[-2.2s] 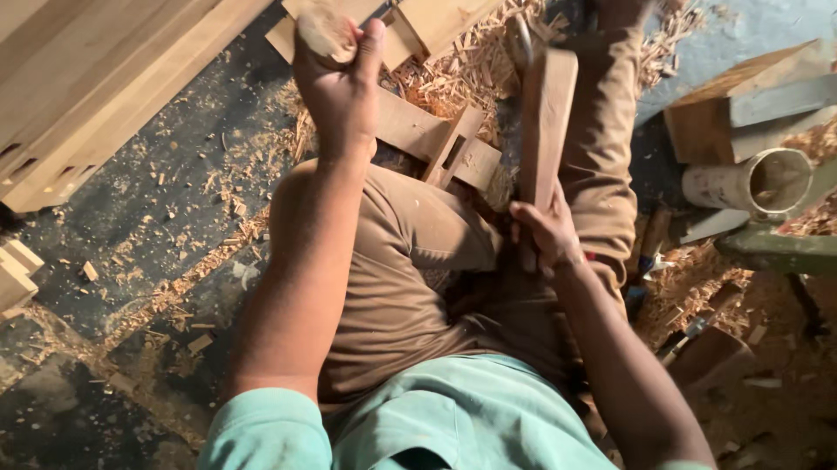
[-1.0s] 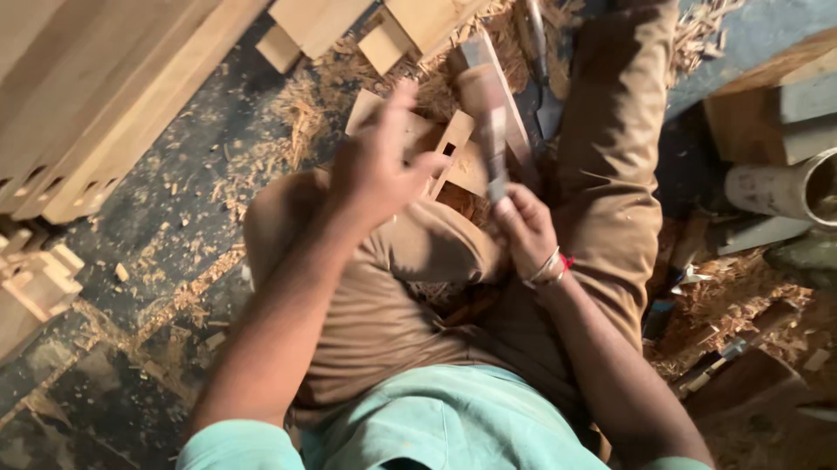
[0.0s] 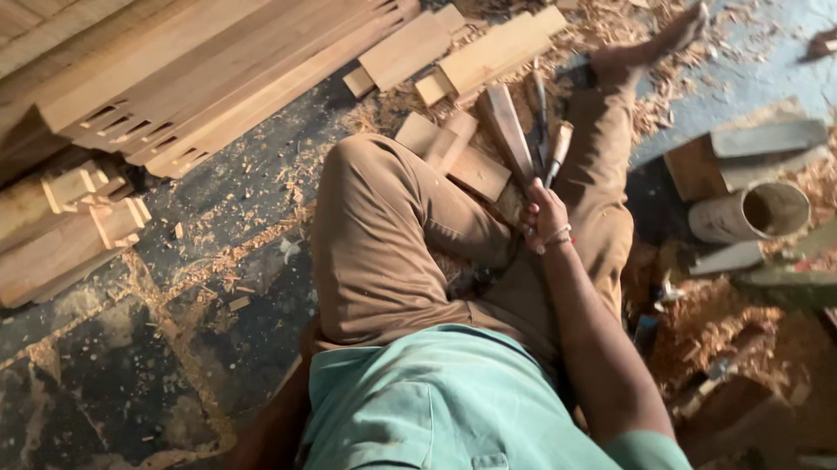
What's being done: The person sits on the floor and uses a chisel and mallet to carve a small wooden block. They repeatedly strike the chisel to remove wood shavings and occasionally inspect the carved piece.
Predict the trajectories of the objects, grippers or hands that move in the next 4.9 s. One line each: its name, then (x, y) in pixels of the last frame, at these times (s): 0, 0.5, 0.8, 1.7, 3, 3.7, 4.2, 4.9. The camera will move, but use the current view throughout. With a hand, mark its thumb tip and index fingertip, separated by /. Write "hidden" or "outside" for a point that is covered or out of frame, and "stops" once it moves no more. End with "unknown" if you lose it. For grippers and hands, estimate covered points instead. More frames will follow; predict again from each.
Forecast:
wooden-handled chisel: (557, 154) (557, 152) (553, 152) (552, 152) (497, 99) (493, 86) (494, 100) (506, 126)
flat wooden mallet: (510, 138) (511, 140) (511, 139) (509, 138) (498, 108) (512, 132) (522, 137) (537, 146)
left hand: (345, 336)/(341, 308) (336, 311)/(327, 291) (325, 307)/(319, 296) (336, 352)/(332, 337) (524, 110)/(515, 101) (513, 112)/(499, 85) (521, 111)/(515, 104) (531, 142)/(522, 124)
right hand: (538, 174)/(537, 191) (535, 172)/(533, 185) (534, 174)/(532, 189) (536, 180)/(532, 191) (524, 189)/(538, 169) (518, 205)/(534, 179) (520, 207)/(535, 195) (546, 185)/(545, 184)

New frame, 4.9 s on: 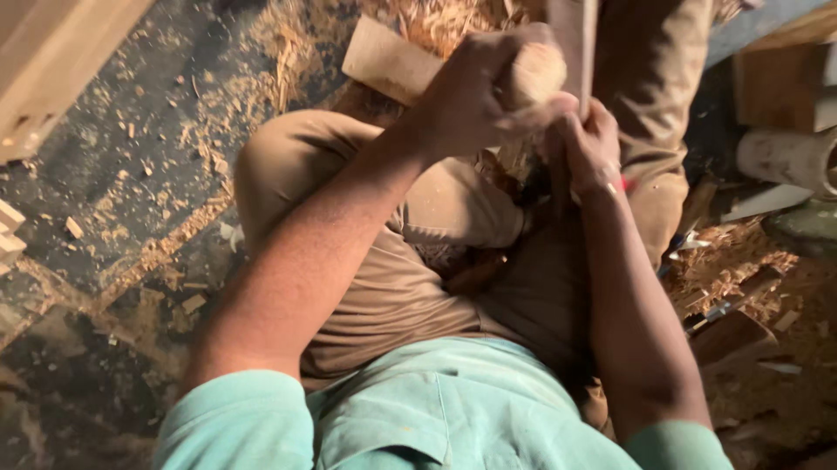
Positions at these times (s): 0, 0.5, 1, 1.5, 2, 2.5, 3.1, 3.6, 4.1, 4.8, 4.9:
wooden-handled chisel: (531, 76) (542, 58) (541, 53) (538, 57) (535, 61) (529, 69) (529, 73) (519, 84) (536, 51) (530, 60) (532, 59)
flat wooden mallet: (570, 78) (750, 112) (830, 107) outside outside outside (771, 91) (599, 101) (700, 166) (692, 164) (694, 163)
left hand: (572, 110)/(559, 71) (571, 89)/(543, 70) (564, 97)/(544, 77) (560, 98)/(521, 77) (545, 99)/(529, 79) (530, 96)/(515, 93) (535, 108)/(530, 88) (530, 114)/(534, 70) (574, 100)/(540, 85) (571, 92)/(561, 35) (570, 96)/(561, 41)
right hand: (567, 108)/(563, 101) (661, 196)/(747, 121) outside outside (792, 225)/outside (733, 202)/outside (618, 210)/(690, 133) (610, 216)/(665, 137) (646, 238)/(696, 185) (642, 235)/(685, 183) (641, 236)/(686, 183)

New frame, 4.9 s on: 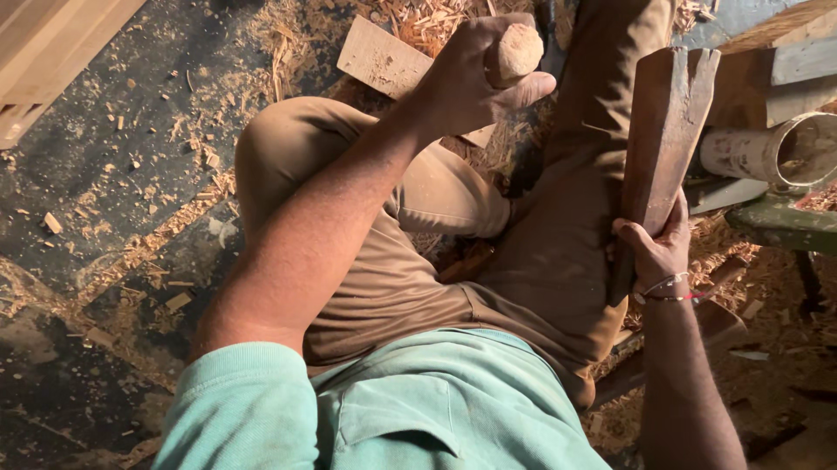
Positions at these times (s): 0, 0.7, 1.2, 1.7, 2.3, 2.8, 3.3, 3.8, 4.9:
wooden-handled chisel: (515, 54) (522, 82) (538, 83) (511, 43) (518, 55) (527, 60) (528, 55) (537, 47) (536, 49)
flat wooden mallet: (662, 157) (723, 123) (617, 106) (779, 119) (635, 162) (632, 161) (702, 129) (812, 178) outside
left hand: (550, 87)/(541, 38) (543, 109)/(529, 96) (547, 113)/(529, 103) (548, 74)/(522, 63) (548, 82)/(536, 42) (553, 91)/(549, 54) (549, 86)/(545, 54) (555, 80)/(553, 46) (542, 85)/(530, 73)
right hand: (618, 226)/(655, 176) (654, 227)/(731, 166) (620, 215)/(653, 183) (646, 245)/(768, 194) (600, 230)/(634, 183) (594, 228)/(631, 183) (637, 236)/(689, 189) (726, 238)/(802, 198) (752, 204)/outside

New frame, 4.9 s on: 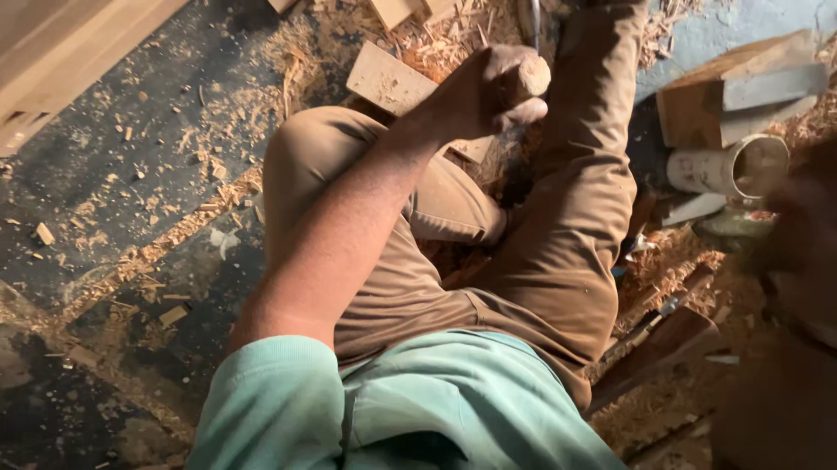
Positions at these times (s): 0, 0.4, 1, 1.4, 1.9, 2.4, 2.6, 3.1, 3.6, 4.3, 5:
wooden-handled chisel: (528, 77) (519, 87) (512, 91) (516, 94) (511, 95) (503, 88) (516, 85) (488, 39) (469, 44) (507, 60) (511, 76)
flat wooden mallet: (804, 196) (606, 86) (579, 76) (617, 77) (669, 79) (728, 81) (683, 112) (618, 177) (616, 178) (677, 106) (692, 89)
left hand: (535, 108)/(523, 98) (533, 97)/(531, 99) (522, 119)/(520, 109) (522, 99)/(501, 95) (519, 119)/(508, 109) (496, 77)/(512, 89) (533, 122)/(522, 101) (528, 68)/(507, 54) (510, 56)/(493, 48) (535, 84)/(523, 66) (541, 95)/(526, 77)
right hand: (719, 205)/(810, 138) (626, 183)/(665, 112) (607, 184)/(655, 103) (698, 204)/(821, 124) (728, 229)/outside (647, 195)/(695, 134) (626, 215)/(663, 199) (585, 243)/(605, 223) (584, 244)/(604, 222) (656, 174)/(683, 134) (670, 185)/(707, 125)

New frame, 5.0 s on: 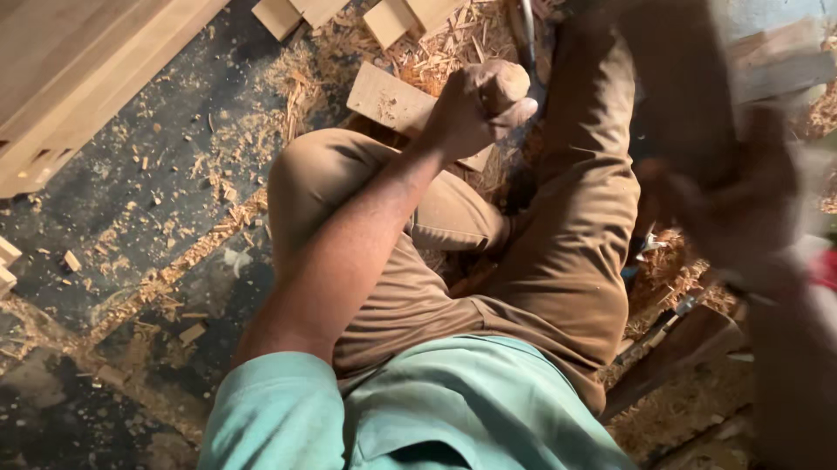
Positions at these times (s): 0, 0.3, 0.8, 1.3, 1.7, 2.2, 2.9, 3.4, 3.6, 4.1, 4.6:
wooden-handled chisel: (505, 86) (511, 85) (507, 94) (490, 109) (505, 95) (496, 103) (452, 26) (422, 62) (426, 65) (459, 108) (455, 117)
flat wooden mallet: (683, 91) (611, 76) (589, 76) (550, 84) (778, 127) (626, 107) (523, 174) (507, 173) (506, 175) (521, 159) (529, 117)
left hand: (536, 103)/(520, 86) (527, 107)/(505, 104) (522, 112)/(509, 105) (513, 124)/(506, 108) (536, 115)/(503, 110) (510, 127)/(497, 116) (477, 66)/(463, 60) (477, 64)/(450, 61) (477, 71)/(455, 73) (507, 106)/(480, 107) (482, 125)/(475, 83)
right hand: (667, 187)/(701, 126) (634, 188)/(660, 128) (610, 202)/(652, 128) (595, 203)/(629, 130) (659, 232)/(775, 159) (603, 207)/(683, 137) (534, 208)/(506, 213) (497, 208)/(486, 214) (490, 211)/(488, 211) (491, 216)/(506, 201) (547, 218)/(600, 153)

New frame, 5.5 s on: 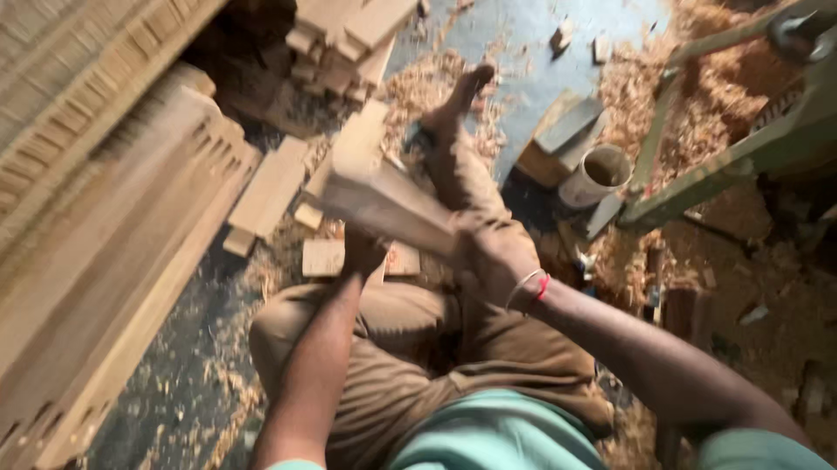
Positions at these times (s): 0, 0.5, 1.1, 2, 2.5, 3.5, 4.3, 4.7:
wooden-handled chisel: (373, 229) (372, 219) (370, 222) (367, 227) (371, 226) (376, 227) (380, 239) (321, 275)
flat wooden mallet: (390, 209) (430, 158) (409, 221) (446, 289) stops
left hand: (397, 227)/(382, 202) (398, 221)/(386, 225) (402, 227)/(391, 208) (394, 235)/(383, 233) (398, 235)/(388, 235) (398, 231)/(387, 227) (393, 259)/(379, 226) (362, 267)/(352, 256)
right hand: (448, 264)/(444, 211) (455, 258)/(468, 205) (456, 278)/(464, 228) outside/(761, 469) (594, 376)/(579, 344) (481, 263)/(470, 243) (437, 332)/(440, 278) (443, 334)/(444, 274)

